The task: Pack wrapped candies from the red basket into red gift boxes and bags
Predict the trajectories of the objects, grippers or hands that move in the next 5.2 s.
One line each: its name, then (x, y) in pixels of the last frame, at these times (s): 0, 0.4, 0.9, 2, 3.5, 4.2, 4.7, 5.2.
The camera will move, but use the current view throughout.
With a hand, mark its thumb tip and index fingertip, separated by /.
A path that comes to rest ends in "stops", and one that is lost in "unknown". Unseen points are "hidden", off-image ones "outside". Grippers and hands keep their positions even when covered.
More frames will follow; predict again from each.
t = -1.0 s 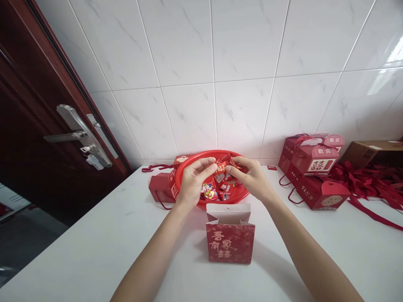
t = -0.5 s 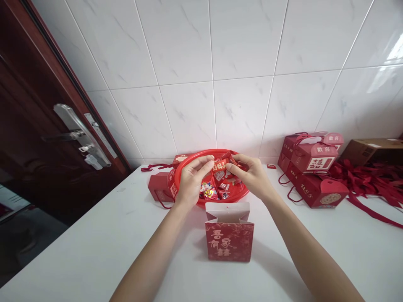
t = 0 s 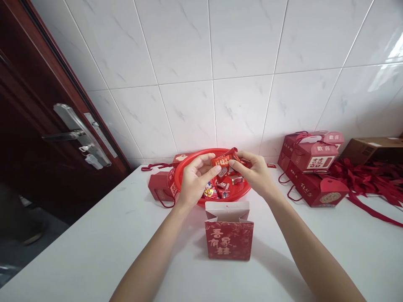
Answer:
red floral gift bag: (229, 236) (229, 236) (229, 236) (230, 232) (230, 223) (234, 226) (239, 221) (238, 221)
bunch of red wrapped candies: (227, 161) (227, 161) (232, 158) (238, 187) (234, 182) (248, 189) (247, 194) (233, 198)
left hand: (223, 168)/(215, 157) (223, 171)/(216, 158) (217, 177)/(216, 172) (220, 215)/(228, 204) (218, 215)/(227, 201) (224, 231)/(237, 224) (228, 222)/(240, 214) (228, 220)/(236, 200)
right hand: (228, 160)/(230, 165) (228, 160)/(228, 164) (237, 156)/(234, 159) (238, 191)/(245, 194) (234, 187)/(232, 182) (260, 186)/(248, 171) (262, 189)/(261, 182) (247, 193)/(244, 195)

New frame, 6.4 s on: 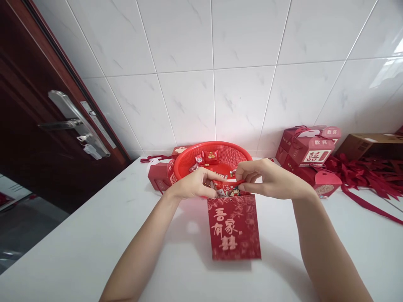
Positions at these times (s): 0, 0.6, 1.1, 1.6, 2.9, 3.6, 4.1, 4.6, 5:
red floral gift bag: (234, 225) (229, 221) (230, 224) (230, 227) (230, 189) (255, 182) (292, 133) (294, 140) (275, 158)
left hand: (215, 196)/(231, 189) (216, 199)/(233, 191) (213, 203)/(235, 189) (218, 202)/(235, 193) (219, 168)/(219, 155) (213, 170)/(218, 164) (218, 177)/(220, 176) (220, 183)/(224, 183) (219, 184)/(223, 184)
right hand: (244, 186)/(243, 187) (242, 193)/(225, 197) (248, 206)/(255, 218) unknown

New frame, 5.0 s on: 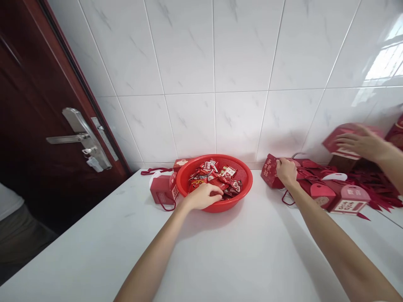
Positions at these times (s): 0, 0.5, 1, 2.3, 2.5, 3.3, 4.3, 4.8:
red gift box with cord handles: (164, 189) (164, 189) (164, 189) (161, 187) (164, 181) (215, 245) (225, 250) (224, 251)
left hand: (220, 196)/(224, 197) (221, 197)/(224, 197) (221, 197)/(225, 197) (147, 183)/(155, 179) (139, 185)/(152, 168) (208, 235)/(223, 225) (214, 250)/(209, 230) (215, 228)/(211, 223)
right hand: (277, 160)/(274, 163) (272, 164)/(278, 162) (274, 161)/(282, 154) (221, 173)/(223, 177) (221, 172)/(223, 175) (233, 249)/(236, 248) (246, 249)/(242, 220) (245, 245)/(242, 218)

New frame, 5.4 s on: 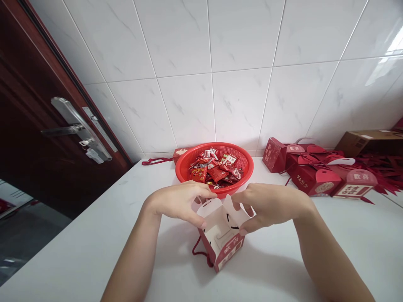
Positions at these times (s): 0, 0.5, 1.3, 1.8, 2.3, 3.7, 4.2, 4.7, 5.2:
bunch of red and yellow wrapped candies: hidden hidden hidden (219, 168) (218, 164) (231, 152) stops
left hand: (209, 230)/(220, 209) (209, 187)/(212, 189) (212, 192)/(217, 183) (218, 170)/(217, 166) (216, 162)/(216, 158) (214, 192)/(222, 190) (218, 167)/(218, 169) (219, 170)/(214, 171) (215, 172)/(213, 171)
right hand: (242, 232)/(239, 214) (229, 167)/(231, 169) (228, 187)/(217, 165) (227, 175)/(218, 166) (222, 174)/(217, 158) (227, 155)/(232, 150) stops

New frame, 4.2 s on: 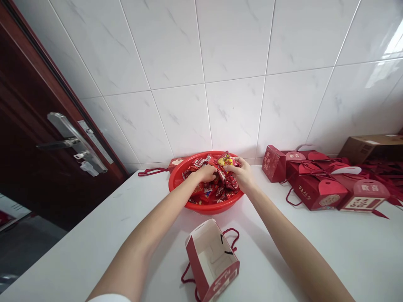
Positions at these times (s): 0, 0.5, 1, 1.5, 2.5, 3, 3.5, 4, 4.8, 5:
bunch of red and yellow wrapped candies: (227, 162) (226, 163) (226, 164) (226, 165) (221, 171) (225, 169) stops
red and white candy packet: hidden hidden hidden hidden hidden hidden hidden hidden (201, 186) (204, 208)
left hand: (215, 178)/(216, 179) (216, 180)/(211, 181) (212, 183)/(210, 182) (208, 189)/(206, 184) (210, 175)/(210, 164) (212, 185)/(215, 185) (217, 185)/(222, 186) (216, 193)/(225, 196) (204, 176)/(207, 176) (207, 192)/(215, 192)
right hand: (224, 166)/(229, 160) (223, 167)/(229, 161) (223, 168)/(229, 161) (223, 168)/(228, 162) (218, 167)/(220, 158) (222, 164)/(228, 166) (222, 163)/(229, 166) (223, 164)/(229, 166) (223, 163)/(229, 165) (228, 162)/(233, 164)

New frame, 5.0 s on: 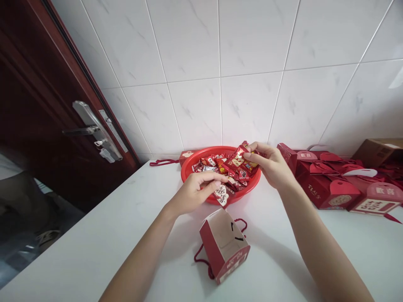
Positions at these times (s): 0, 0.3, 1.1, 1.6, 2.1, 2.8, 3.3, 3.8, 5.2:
red gift box with cord handles: (225, 246) (225, 246) (228, 237) (229, 240) (231, 241) (230, 239) (230, 239) (231, 239) (233, 236)
bunch of red and yellow wrapped candies: (242, 161) (242, 171) (226, 210) (231, 216) (235, 220) (226, 237) (227, 238) (227, 239) (227, 235)
red and white candy packet: (220, 195) (225, 238) (234, 239) hidden hidden hidden hidden hidden hidden
left hand: (221, 182)/(227, 183) (232, 227)/(233, 228) (217, 213)/(218, 212) (207, 227)/(225, 206) (205, 223)/(224, 208) (204, 223)/(226, 209) (202, 223)/(224, 204) (203, 223)/(224, 211) (219, 241)/(224, 200)
right hand: (243, 155)/(247, 157) (242, 167)/(248, 166) (225, 206)/(229, 206) (228, 214)/(228, 219) (243, 223)/(225, 207) (235, 228)/(229, 235) unknown

